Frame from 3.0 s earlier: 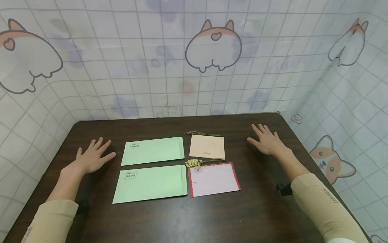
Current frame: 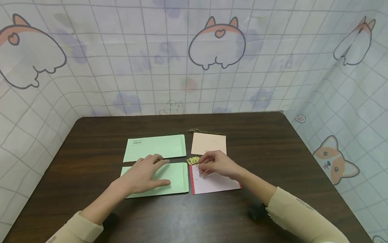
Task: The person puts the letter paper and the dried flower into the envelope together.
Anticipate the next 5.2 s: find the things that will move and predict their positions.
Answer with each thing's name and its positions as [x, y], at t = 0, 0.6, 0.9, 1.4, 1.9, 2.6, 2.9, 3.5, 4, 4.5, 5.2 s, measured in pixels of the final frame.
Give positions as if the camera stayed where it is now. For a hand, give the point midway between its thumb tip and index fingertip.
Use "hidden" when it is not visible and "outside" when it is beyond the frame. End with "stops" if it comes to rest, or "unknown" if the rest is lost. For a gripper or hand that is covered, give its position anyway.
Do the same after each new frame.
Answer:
right hand: [198, 164] [189, 169] [186, 170] [183, 173] [183, 172] [206, 164] [218, 161] [230, 160] [231, 163] [231, 162] [231, 158]

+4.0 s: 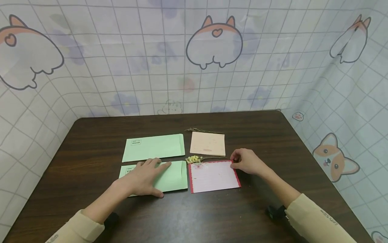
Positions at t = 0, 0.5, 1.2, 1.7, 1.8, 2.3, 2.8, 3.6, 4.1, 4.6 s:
pink letter paper with red border: [214, 176] [214, 176] [214, 174] [214, 170] [214, 170] [210, 168] [206, 172] [202, 174] [196, 174] [189, 174]
right hand: [229, 162] [230, 161] [230, 157] [230, 154] [230, 154] [227, 154] [225, 158] [220, 158] [213, 158] [208, 159]

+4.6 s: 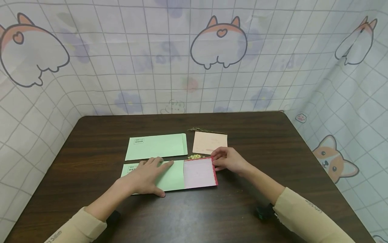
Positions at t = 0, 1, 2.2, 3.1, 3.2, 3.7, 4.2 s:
right hand: [210, 159] [199, 161] [189, 162] [186, 163] [186, 164] [198, 169] [215, 162]

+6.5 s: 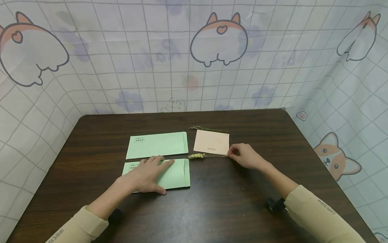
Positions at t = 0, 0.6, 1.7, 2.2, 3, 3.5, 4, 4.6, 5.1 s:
yellow dried flower sprig: [206, 156] [206, 152] [201, 166] [198, 166] [192, 167] stops
right hand: [228, 154] [228, 153] [222, 159] [218, 159] [209, 161] [204, 163] [200, 164] [193, 164] [190, 164]

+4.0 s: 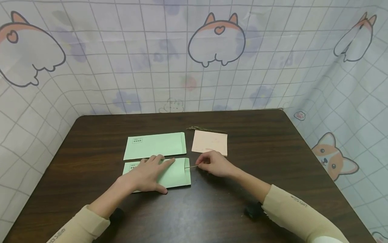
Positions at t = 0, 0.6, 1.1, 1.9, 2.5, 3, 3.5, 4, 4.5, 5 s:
left hand: [172, 173] [172, 172] [173, 172] [173, 173] [173, 173] [174, 172] [172, 157] [167, 144] stops
right hand: [198, 164] [191, 165] [188, 165] [186, 165] [186, 165] [189, 165] [193, 154] [190, 141] [185, 137] [183, 138]

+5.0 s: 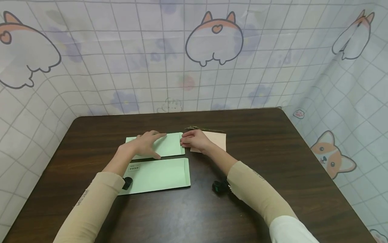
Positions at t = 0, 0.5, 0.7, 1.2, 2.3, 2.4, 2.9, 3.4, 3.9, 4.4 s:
right hand: [182, 138] [180, 139] [180, 139] [179, 138] [202, 135] [204, 135] [214, 135] [222, 133] [223, 135] [223, 137]

